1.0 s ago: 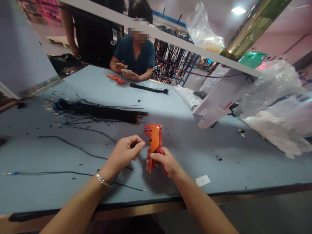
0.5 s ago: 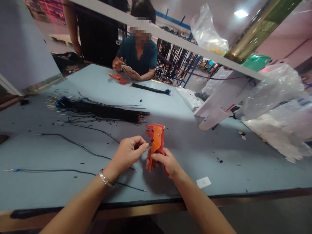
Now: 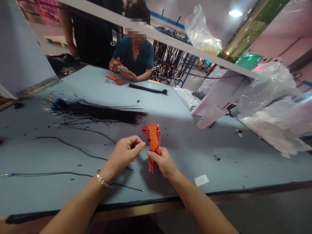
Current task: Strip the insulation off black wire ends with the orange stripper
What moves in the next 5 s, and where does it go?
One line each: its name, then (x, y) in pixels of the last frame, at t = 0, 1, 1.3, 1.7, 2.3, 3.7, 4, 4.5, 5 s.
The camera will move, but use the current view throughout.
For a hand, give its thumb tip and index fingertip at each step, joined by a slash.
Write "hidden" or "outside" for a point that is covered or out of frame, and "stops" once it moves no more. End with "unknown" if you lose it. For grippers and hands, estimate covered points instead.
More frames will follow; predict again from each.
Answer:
orange wire stripper: (154, 142) (165, 141) (166, 140) (167, 140) (167, 142) (155, 146) (155, 146) (155, 144) (157, 142)
short black wire: (146, 144) (125, 132) (126, 134) (132, 134) hidden (139, 133) (139, 132) (142, 135) (146, 140)
left hand: (147, 143)/(140, 151) (129, 134)/(124, 136) (129, 135)/(127, 136) (135, 134)/(132, 135) (79, 129)/(77, 129) (141, 133)/(138, 136) (139, 132)/(137, 135) (142, 134)/(138, 138) (145, 139)/(143, 143)
right hand: (147, 153)/(150, 159) (164, 145)/(160, 144) (164, 145)/(159, 142) (165, 144)/(160, 141) (164, 147)/(161, 144) (151, 162)/(146, 156) (150, 163)/(146, 157) (150, 160)/(148, 155) (151, 158)/(150, 153)

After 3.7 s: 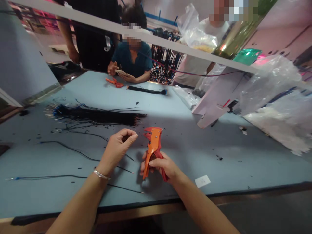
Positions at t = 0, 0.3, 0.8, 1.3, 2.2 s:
short black wire: (137, 135) (137, 134) (139, 137) (144, 141) (142, 138)
left hand: (138, 135)/(136, 138) (137, 134)/(135, 137) (138, 136)/(136, 140) (143, 141)/(140, 145) (140, 138)/(137, 142)

